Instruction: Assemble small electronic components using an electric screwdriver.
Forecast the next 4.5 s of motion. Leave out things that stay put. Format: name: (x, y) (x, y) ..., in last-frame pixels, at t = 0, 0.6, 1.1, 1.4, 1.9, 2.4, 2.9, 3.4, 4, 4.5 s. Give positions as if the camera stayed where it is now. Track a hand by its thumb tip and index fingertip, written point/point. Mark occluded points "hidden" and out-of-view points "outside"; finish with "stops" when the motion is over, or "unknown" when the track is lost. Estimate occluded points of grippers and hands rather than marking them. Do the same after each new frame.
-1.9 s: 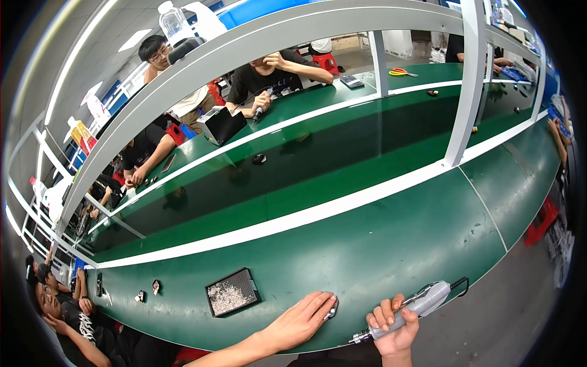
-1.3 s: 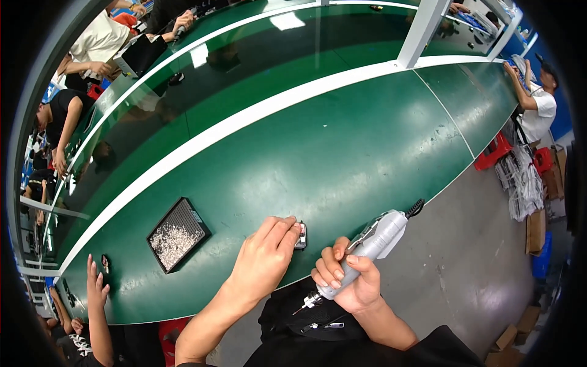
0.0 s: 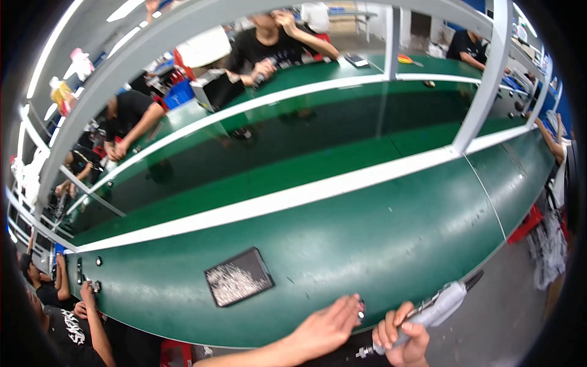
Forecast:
gray electric screwdriver: (427, 315) (423, 279) (413, 277) (418, 277) (403, 276) (418, 294) (434, 310) (423, 259) (425, 263) (425, 266)
small black electronic component: (360, 311) (356, 307) (355, 306) (354, 301) hidden hidden hidden (179, 304) (137, 282) (137, 282)
left hand: (349, 323)/(356, 305) (341, 326)/(351, 307) (341, 324)/(350, 306) (342, 326)/(350, 307) (346, 323)/(355, 305) (348, 323)/(355, 305) (310, 348)/(316, 331) (186, 308)/(176, 297) (183, 278)/(173, 269) (230, 279)/(228, 273)
right hand: (407, 323)/(399, 321) (406, 286)/(402, 280) (396, 283)/(394, 278) (383, 291)/(384, 287) (369, 292)/(371, 285) (380, 309)/(379, 297) (394, 335)/(385, 324) (416, 256)/(410, 258) (424, 254)/(419, 255) (428, 255)/(424, 254)

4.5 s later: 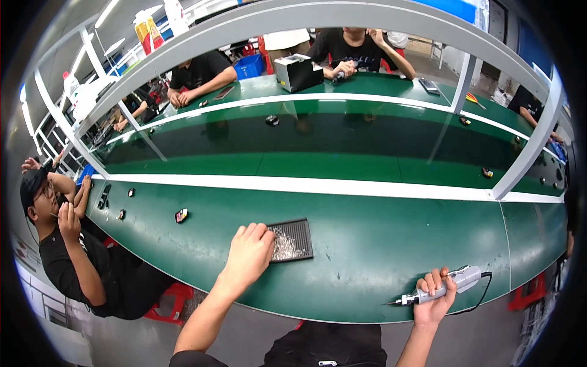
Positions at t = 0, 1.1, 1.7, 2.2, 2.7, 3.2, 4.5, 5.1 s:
gray electric screwdriver: (444, 286) hidden (446, 288) (446, 288) (447, 288) (447, 293) (451, 309) (453, 312)
left hand: (273, 245)/(272, 239) (274, 249)/(275, 244) (280, 242)/(275, 238) (282, 239)/(272, 239) (290, 246)/(284, 245) (339, 273)/(341, 269) (359, 298)/(359, 303) (373, 315)/(371, 324)

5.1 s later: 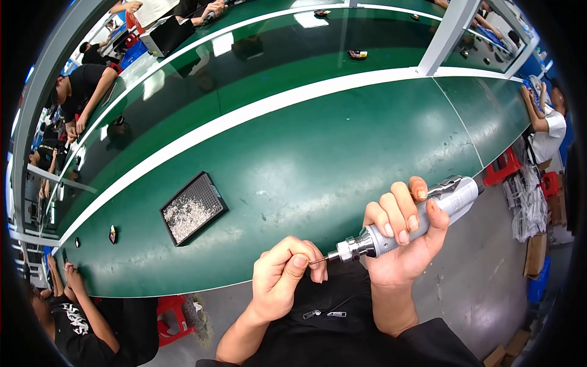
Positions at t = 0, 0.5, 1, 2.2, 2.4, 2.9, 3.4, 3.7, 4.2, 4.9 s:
gray electric screwdriver: (417, 218) (418, 220) (418, 222) (425, 227) (426, 227) (427, 226) (430, 220) (432, 224) (438, 220) (419, 197)
left hand: (304, 255)/(312, 265) (307, 254)/(315, 264) (310, 252)/(312, 262) (290, 240)/(308, 242) (297, 242)/(310, 230) (272, 267)/(293, 250) (226, 299)/(238, 316) (242, 299)/(251, 313) (253, 272)/(271, 264) (302, 83)/(284, 67)

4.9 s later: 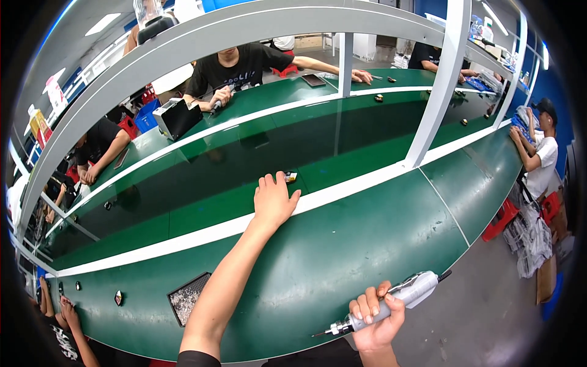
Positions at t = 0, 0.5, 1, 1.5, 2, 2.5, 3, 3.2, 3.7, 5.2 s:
gray electric screwdriver: (390, 303) (388, 306) (379, 321) (347, 341) (333, 348) (332, 347) (360, 340) (351, 332) (330, 322) (373, 304)
small black electronic component: (290, 177) (290, 229) (290, 298) (275, 340) (286, 342) (285, 339) (286, 340) (286, 339) (284, 338) (148, 325)
left hand: (296, 194)/(280, 177) (282, 185)/(282, 176) (295, 297)/(299, 275) (275, 344)/(287, 326) (285, 343)/(287, 330) (287, 348)/(289, 334) (287, 352)/(289, 334) (285, 354)/(290, 334) (285, 353)/(291, 335) (162, 333)/(149, 319)
right hand: (391, 294)/(385, 294) (378, 302)/(372, 301) (368, 319)/(360, 317) (337, 339)/(332, 340) (316, 350)/(313, 349) (310, 348)/(307, 347) (346, 346)/(342, 341) (342, 334)/(338, 325) (315, 323)/(311, 314) (363, 305)/(356, 302)

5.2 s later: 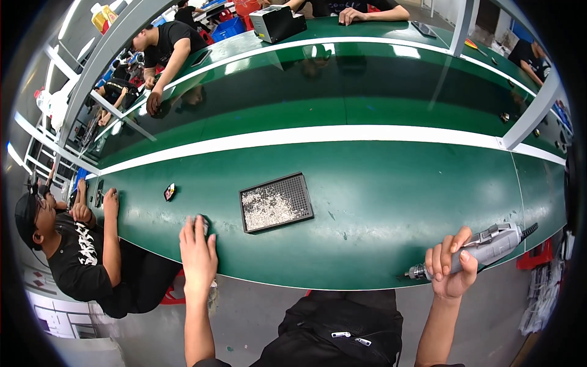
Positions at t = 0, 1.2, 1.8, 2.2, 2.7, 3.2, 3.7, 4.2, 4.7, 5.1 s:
gray electric screwdriver: (472, 254) (450, 253) (452, 250) (453, 251) (472, 266) (475, 270) (474, 269) (471, 268) (467, 270) (465, 266)
small black electronic component: (204, 226) (161, 210) stops
left hand: (212, 238)/(203, 220) (265, 205)/(270, 198) (273, 195)/(266, 194) (291, 204)/(289, 203) (371, 273)/(367, 274) (377, 277)/(379, 286) (377, 280)/(381, 287) (375, 279)/(379, 287) (377, 285)/(375, 291) (378, 285)/(377, 288)
right hand: (465, 252)/(457, 248) (445, 247)/(439, 245) (443, 243)/(437, 242) (444, 245)/(438, 243) (466, 256)/(458, 251) (474, 260)/(467, 256) (473, 259)/(465, 255) (468, 259)/(461, 256) (466, 262)/(459, 259) (467, 257)/(460, 255)

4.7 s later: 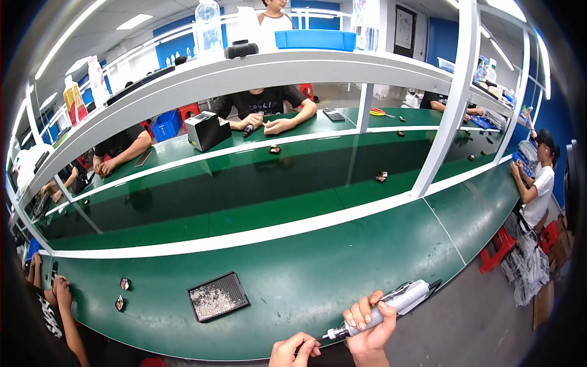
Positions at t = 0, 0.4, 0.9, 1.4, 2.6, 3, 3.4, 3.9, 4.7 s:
gray electric screwdriver: (387, 307) (383, 305) (383, 305) (393, 294) (406, 285) (402, 291) (391, 300) (349, 332) (345, 336)
small black electronic component: (382, 176) (382, 176) (382, 176) (382, 176) (364, 177) (370, 219) (306, 310) (295, 321) (307, 320)
left hand: (313, 341)/(315, 346) (316, 341)/(316, 344) (309, 342)/(308, 328) (308, 303)/(308, 303) (355, 183)/(355, 172) (339, 244)/(348, 224) (280, 335)/(293, 316) (292, 332)/(295, 320) (301, 345)/(305, 329)
right hand: (383, 303)/(375, 303) (382, 299)/(375, 299) (387, 294)/(380, 295) (392, 287)/(387, 287) (398, 287)/(389, 287) (396, 293)/(390, 293) (390, 298)/(383, 298) (343, 333)/(335, 334) (329, 340)/(322, 341)

